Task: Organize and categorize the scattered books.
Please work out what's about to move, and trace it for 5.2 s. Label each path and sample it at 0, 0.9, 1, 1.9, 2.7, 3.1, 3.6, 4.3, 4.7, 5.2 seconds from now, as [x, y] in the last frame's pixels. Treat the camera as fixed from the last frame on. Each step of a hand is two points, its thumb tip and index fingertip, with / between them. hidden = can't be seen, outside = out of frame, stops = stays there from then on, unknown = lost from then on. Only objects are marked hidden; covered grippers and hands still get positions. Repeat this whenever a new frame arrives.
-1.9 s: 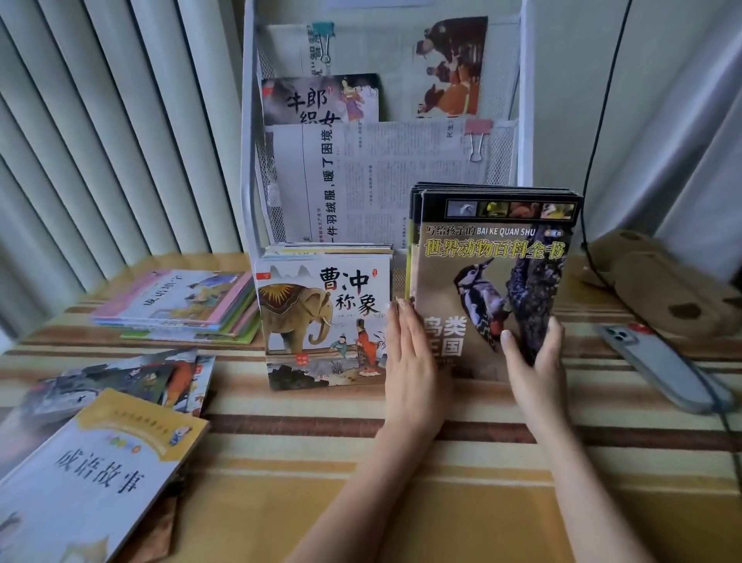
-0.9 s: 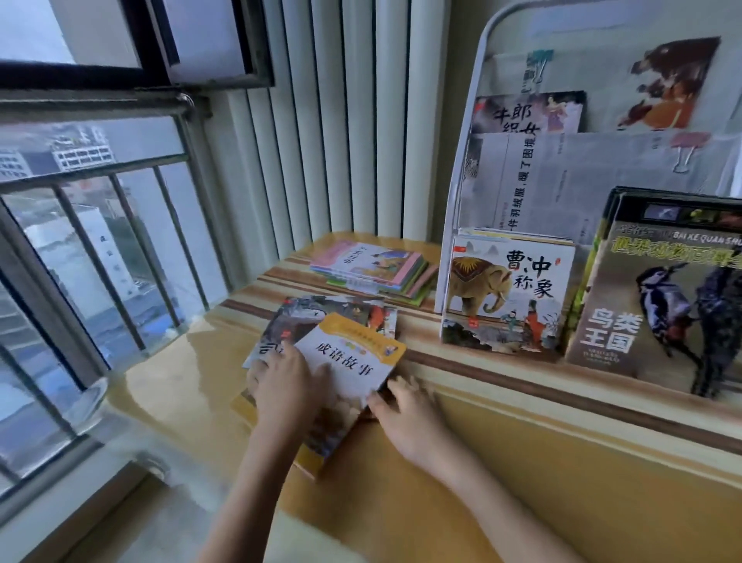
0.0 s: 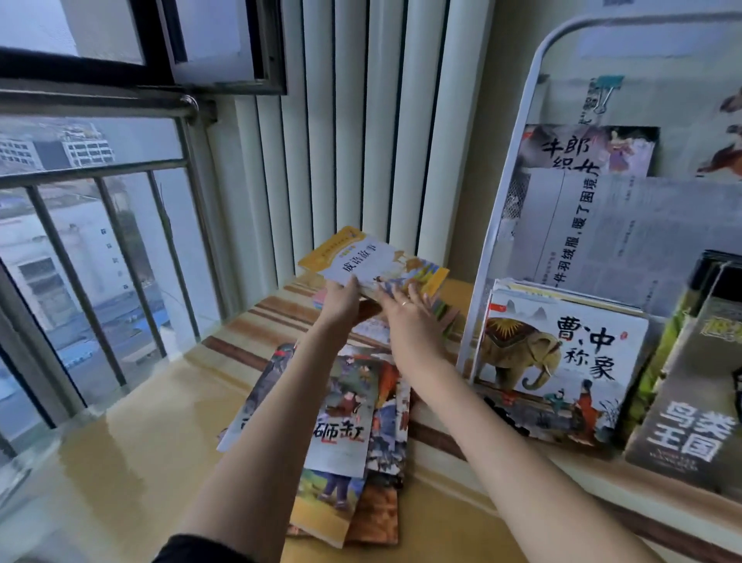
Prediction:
yellow and white book 成语故事: [373, 266] [391, 308] stops
yellow and white book 成语接龙: [327, 501] outside outside outside outside stops
gray picture book 司马光砸缸: [330, 412] [329, 460] [344, 474] [442, 521] [491, 515] [497, 520] [483, 525] [478, 508] [478, 502] [464, 496]
bunch of picture books with 哪吒闹海 cover: hidden hidden hidden hidden [371, 491] [372, 487] [374, 475] [381, 454] [382, 454] [373, 434]
left hand: [356, 281]/[366, 285] [286, 414]/[295, 386] [296, 437]/[303, 395] [383, 484]/[360, 425] [387, 515]/[387, 463] [390, 511]/[385, 455] [369, 462]/[387, 443] [395, 500]/[409, 452] [418, 531]/[414, 458] [398, 499]/[368, 417]
right hand: [404, 309]/[383, 275] [382, 423]/[414, 382] [391, 440]/[423, 386] [480, 485]/[503, 430] [529, 484]/[570, 417] [530, 484]/[557, 421] [506, 485]/[512, 458] [510, 472]/[517, 441] [510, 466]/[513, 438] [503, 466]/[510, 442]

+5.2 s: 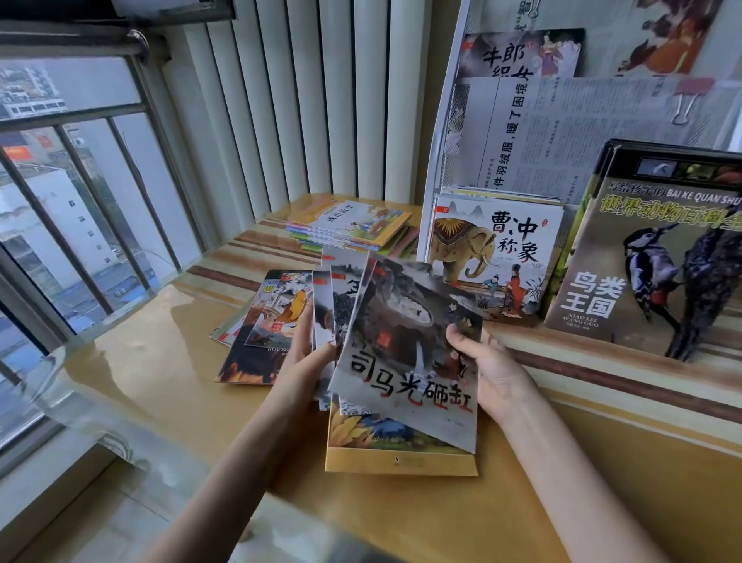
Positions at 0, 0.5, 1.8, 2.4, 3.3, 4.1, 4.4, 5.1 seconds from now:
yellow and white book 成语接龙: [397, 443] [397, 443] [397, 443] [397, 443] [399, 401] [290, 252] [322, 167] [347, 215]
gray picture book 司马光砸缸: [410, 352] [411, 356] [441, 368] [408, 428] hidden hidden hidden hidden
bunch of picture books with 哪吒闹海 cover: [334, 308] [345, 305] [275, 264] [414, 335] [486, 262] stops
picture book 金斧头和银斧头: [285, 311] [285, 311] [285, 311] [285, 311] [285, 311] [285, 311] [285, 311] [302, 306]
left hand: [352, 345]/[331, 299] [374, 347]/[370, 330] [212, 208]/[230, 228] [367, 275]/[358, 256] [387, 298]/[368, 267] [263, 260]/[227, 223] [318, 178]/[288, 155] [273, 294]/[260, 278]
right hand: [440, 327]/[448, 313] [435, 326]/[461, 309] [456, 333]/[470, 315] [443, 304]/[457, 282] [435, 322]/[446, 317] [323, 313]/[302, 256] [356, 197]/[342, 173] [334, 299]/[352, 275]

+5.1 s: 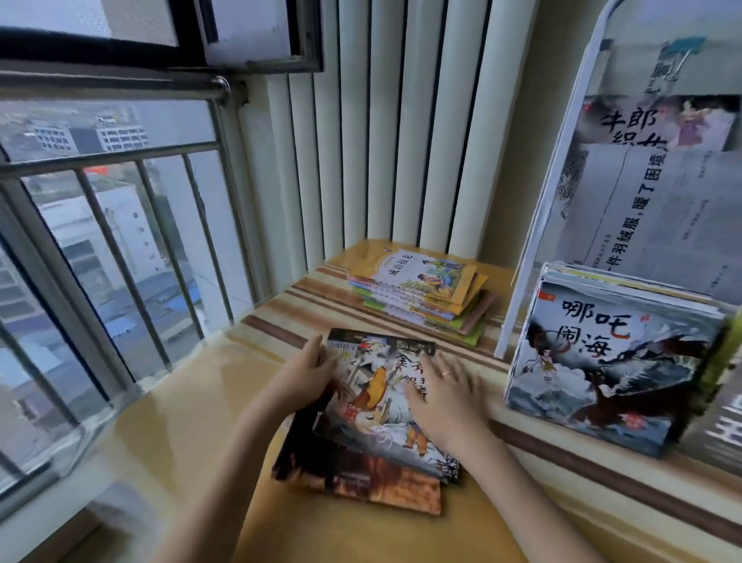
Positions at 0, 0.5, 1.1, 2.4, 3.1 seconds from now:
picture book 金斧头和银斧头: [386, 404] [424, 457] [594, 359] [608, 363] [608, 363]
lion cover animal encyclopedia: [354, 467] [354, 467] [354, 467] [421, 488] [506, 460]
left hand: [334, 358]/[319, 335] [403, 429]/[381, 391] [503, 349]/[494, 292] [350, 394]/[322, 359] [388, 372]/[397, 354]
right hand: [405, 375]/[423, 345] [435, 405]/[468, 370] [614, 396]/[660, 342] [445, 452]/[471, 401] [509, 414]/[538, 365]

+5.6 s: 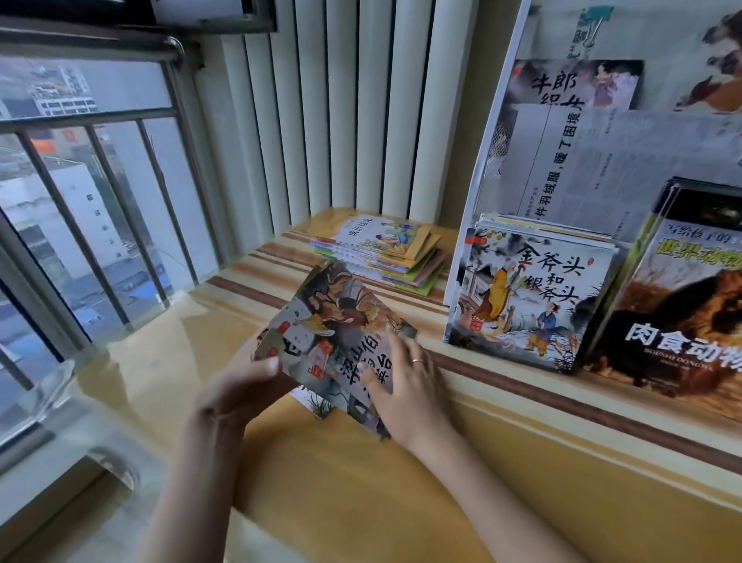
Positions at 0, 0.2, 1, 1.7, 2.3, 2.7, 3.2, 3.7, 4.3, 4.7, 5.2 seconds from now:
bunch of picture books with 梁山伯与祝英台 cover: [342, 346] [345, 340] [363, 346] [363, 349] [356, 350] [354, 326] [526, 295] [522, 295] [520, 300] [520, 299] [514, 308]
right hand: [363, 361]/[387, 323] [369, 358]/[386, 333] [379, 338]/[405, 314] [382, 338]/[411, 310] [375, 338]/[398, 303] [369, 333]/[416, 275] [568, 299]/[601, 286] [505, 339]/[571, 282] [510, 332]/[547, 279] [546, 322]/[597, 293] [536, 315]/[595, 294]

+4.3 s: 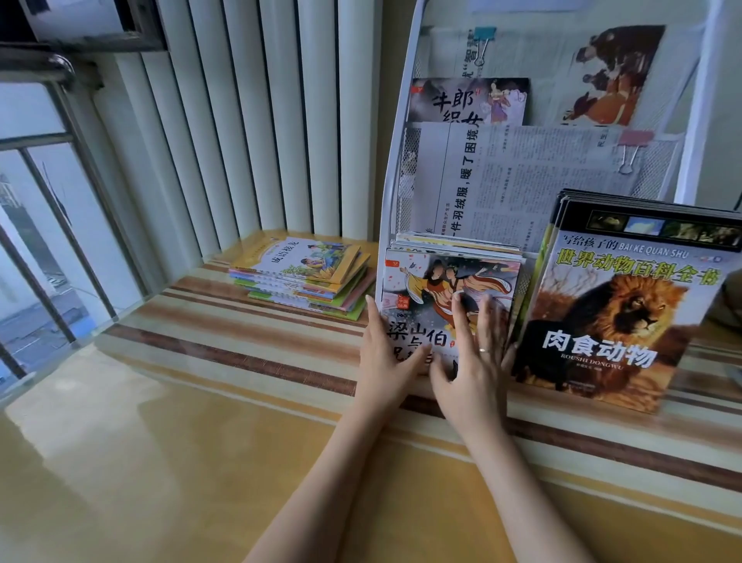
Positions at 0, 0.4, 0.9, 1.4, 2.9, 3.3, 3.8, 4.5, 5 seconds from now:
lion cover animal encyclopedia: [617, 311] [617, 311] [617, 311] [617, 311] [617, 311] [617, 311] [617, 311] [592, 306] [584, 318]
bunch of picture books with 梁山伯与祝英台 cover: [446, 316] [448, 314] [445, 322] [370, 386] [253, 432] [255, 442] [252, 415] stops
stack of picture books with elephant cover: hidden [458, 241] [452, 247] [378, 295] outside [233, 550] [199, 539] stops
stack of encyclopedias with woodpecker cover: hidden hidden hidden hidden hidden hidden hidden [656, 204] [720, 194]
left hand: [428, 344]/[370, 295] [434, 320]/[411, 300] [431, 327]/[414, 306] [345, 413]/[314, 354] [241, 391]/[191, 422] [268, 386]/[259, 341] [396, 322]/[378, 281] [553, 286]/[558, 314] [554, 307]/[536, 356]
right hand: [435, 353]/[462, 297] [467, 339]/[510, 305] [456, 334]/[509, 306] [401, 401]/[420, 346] [286, 400]/[329, 445] [268, 393]/[292, 351] [546, 338]/[568, 312] [661, 325]/[648, 337] [687, 364]/[654, 363]

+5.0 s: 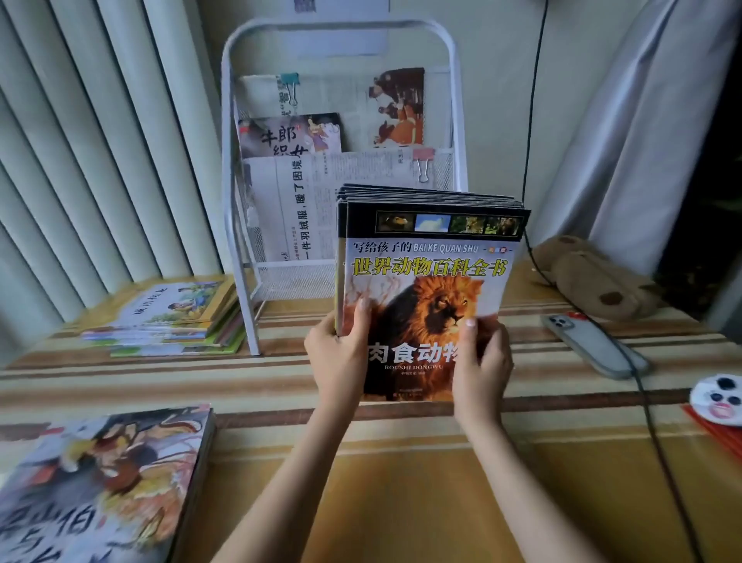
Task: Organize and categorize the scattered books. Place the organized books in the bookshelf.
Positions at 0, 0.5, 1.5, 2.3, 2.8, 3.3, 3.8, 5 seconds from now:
yellow and white book 成语接龙: [166, 305] [166, 305] [166, 305] [166, 305] [166, 305] [153, 304] [197, 318] [94, 308]
lion cover animal encyclopedia: [423, 302] [392, 370] [376, 390] [368, 433] [391, 432] [391, 432] [391, 432] hidden
stack of encyclopedias with woodpecker cover: [429, 194] [370, 290] [354, 541] outside [241, 539] hidden hidden hidden
stack of pink and green books: [168, 339] [168, 339] [168, 339] [168, 339] [168, 339] [184, 340] [203, 351] [89, 235]
left hand: [363, 299]/[363, 342] [303, 399]/[312, 377] [312, 340]/[301, 369] [285, 400]/[264, 342] [258, 350]/[273, 329] [135, 324]/[106, 306] [164, 349]/[106, 310] [83, 300]/[64, 283]
right hand: [471, 321]/[465, 326] [445, 389]/[440, 366] [403, 360]/[420, 406] [379, 366]/[400, 353] [270, 348]/[271, 323] [153, 272]/[179, 265] [169, 277]/[210, 294] [81, 271]/[106, 254]

